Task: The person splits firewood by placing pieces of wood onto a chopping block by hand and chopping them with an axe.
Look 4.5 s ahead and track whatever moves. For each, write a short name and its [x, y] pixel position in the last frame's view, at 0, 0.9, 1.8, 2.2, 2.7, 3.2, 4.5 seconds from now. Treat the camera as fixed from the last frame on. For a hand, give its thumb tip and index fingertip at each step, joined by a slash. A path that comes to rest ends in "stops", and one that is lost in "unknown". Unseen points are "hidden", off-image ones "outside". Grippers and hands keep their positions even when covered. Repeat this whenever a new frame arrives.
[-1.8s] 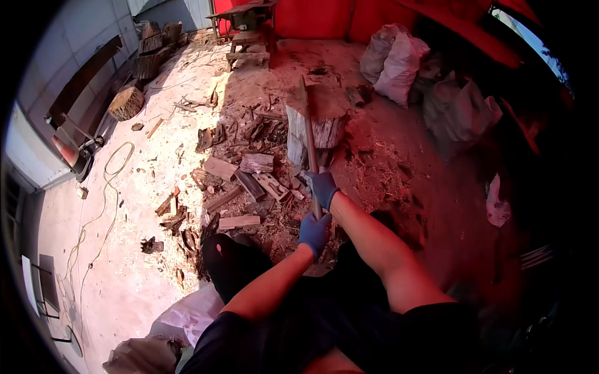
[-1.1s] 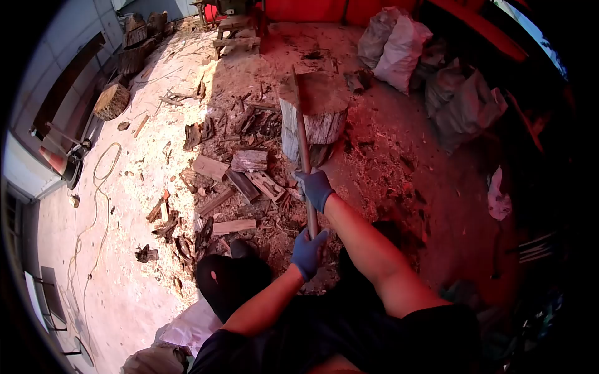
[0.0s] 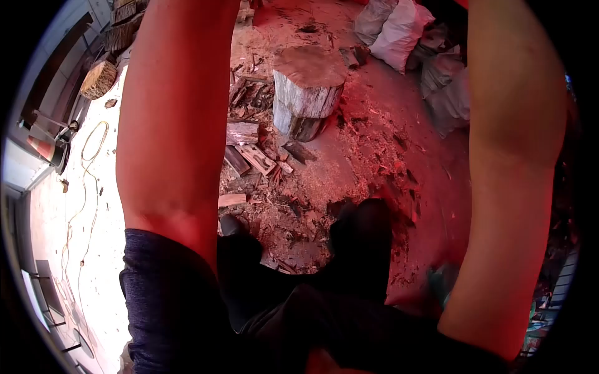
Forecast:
long-handled axe: hidden [280, 115] [292, 111] [293, 108] [293, 107] [302, 113] [293, 117]
left hand: outside [308, 199]/[299, 194] [312, 195]/[304, 188] [314, 190]/[309, 188] stops
right hand: outside [273, 143]/[278, 147] [280, 136]/[286, 140] [280, 148]/[287, 148] [281, 149]/[287, 148] [310, 162]/[314, 154] [347, 143]/[347, 137]

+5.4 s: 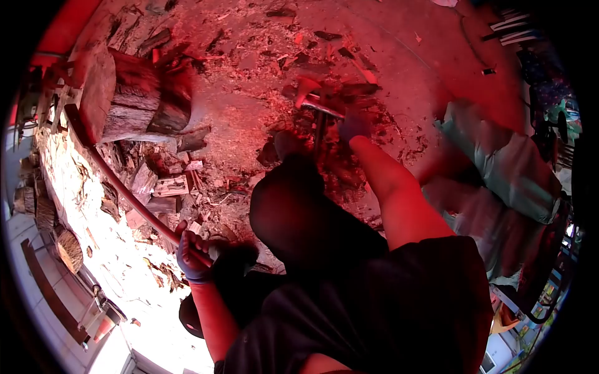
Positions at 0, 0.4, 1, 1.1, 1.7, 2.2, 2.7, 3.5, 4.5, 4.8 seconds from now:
long-handled axe: [117, 185] [117, 178] [116, 190] [117, 194] [119, 206] [124, 207] [124, 207] [111, 207] [107, 189] [97, 190]
short dark hammer: [320, 131] [321, 123] [368, 151] [376, 153] [249, 263] [224, 210] [207, 216] [217, 189] [266, 198] [266, 198]
left hand: [184, 235]/[183, 223] [184, 234]/[184, 222] [182, 232]/[185, 225] [184, 233]/[188, 231] [186, 244]/[192, 237] [172, 269]/[172, 261] [200, 250]/[184, 244] [154, 253]/[157, 242] [173, 256]/[174, 256] [183, 261]/[184, 259]
right hand: [339, 126]/[349, 117] [312, 147]/[328, 137] [377, 148]/[381, 155] [392, 168]/[395, 173] [288, 285]/[263, 279] [237, 223]/[243, 224] [226, 236]/[234, 237] [233, 213]/[241, 217] [112, 219]/[124, 221] [111, 237]/[120, 235]

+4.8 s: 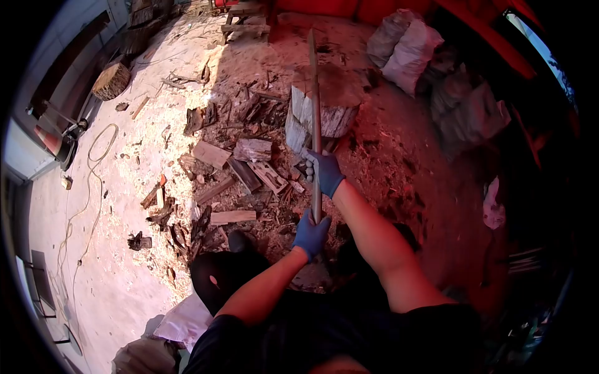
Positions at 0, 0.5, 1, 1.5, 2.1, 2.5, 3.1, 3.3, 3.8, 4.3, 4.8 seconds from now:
long-handled axe: [316, 122] [333, 103] [315, 131] [302, 151] [320, 122] [390, 139] [386, 157] stops
large round log: [327, 100] [327, 100] [327, 100] [327, 100] [327, 100] [327, 100] [336, 96] [337, 94] [341, 91] [344, 88] [341, 81]
left hand: [331, 218]/[323, 218] [341, 217]/[330, 213] [368, 114]/[360, 108] [316, 219]/[314, 221] [341, 220]/[330, 220] [362, 203]/[356, 196] [338, 116]/[322, 88] [308, 100]/[303, 79] [339, 105]/[321, 84] [354, 115]/[362, 94] [322, 95]/[328, 79]
right hand: [306, 147]/[308, 155] [318, 148]/[321, 153] [357, 20]/[368, 14] [290, 173]/[295, 176] [316, 155]/[318, 160] [390, 150]/[388, 153] [384, 151]/[387, 157] stops

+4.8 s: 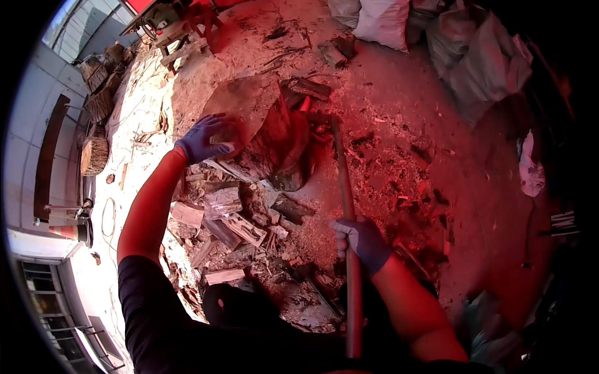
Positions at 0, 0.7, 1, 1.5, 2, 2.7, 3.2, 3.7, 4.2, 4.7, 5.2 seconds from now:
long-handled axe: [349, 217] [356, 221] [352, 227] [336, 233] [319, 247] [311, 237] [323, 242] [274, 305] [231, 263] [221, 270] [224, 250]
large round log: [245, 123] [249, 132] [258, 141] [258, 136] [260, 135] [259, 121] [264, 121] [259, 130] stops
left hand: [231, 155]/[236, 119] [308, 121]/[303, 98] [276, 160]/[258, 117] [251, 169]/[230, 134] [255, 169]/[237, 140] [253, 150]/[237, 123] [254, 163]/[233, 136] [306, 368]/[316, 353] [286, 332]/[283, 331] [297, 343]/[289, 337] unknown
right hand: [336, 222]/[340, 233] [343, 214]/[346, 223] [337, 214]/[341, 217] [321, 217]/[324, 218] [302, 231]/[304, 232] [296, 219]/[299, 224] [308, 233]/[311, 236] [265, 316]/[266, 309] [237, 283]/[244, 283] [233, 314]/[242, 309] unknown

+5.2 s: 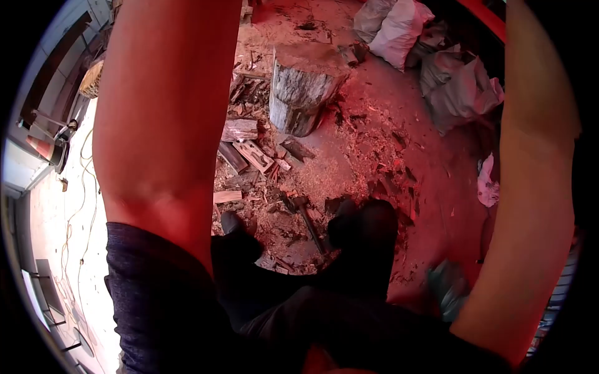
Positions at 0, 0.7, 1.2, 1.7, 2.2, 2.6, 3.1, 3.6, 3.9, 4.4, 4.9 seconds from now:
long-handled axe: [301, 109] [288, 113] [299, 107] [303, 109] [296, 108] [304, 107] [310, 97] [333, 67] [342, 24] [295, 109] [290, 107]

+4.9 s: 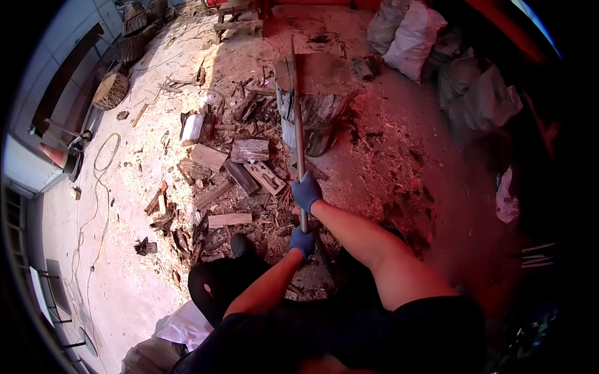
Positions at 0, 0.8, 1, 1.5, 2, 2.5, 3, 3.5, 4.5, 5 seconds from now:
long-handled axe: [299, 131] [302, 133] [301, 127] [299, 136] [295, 114] [297, 107] [307, 125] [314, 24] [312, 111] [391, 161]
left hand: [317, 226]/[314, 224] [321, 227]/[318, 226] [324, 222]/[320, 221] [322, 237]/[320, 239] [300, 214]/[297, 219] [330, 204]/[331, 208] [331, 230]/[326, 229] [336, 81]/[337, 74] [333, 225]/[329, 219] [397, 242]/[391, 240]
right hand: [296, 175]/[303, 170] [306, 138]/[317, 130] [326, 78]/[336, 72] unknown

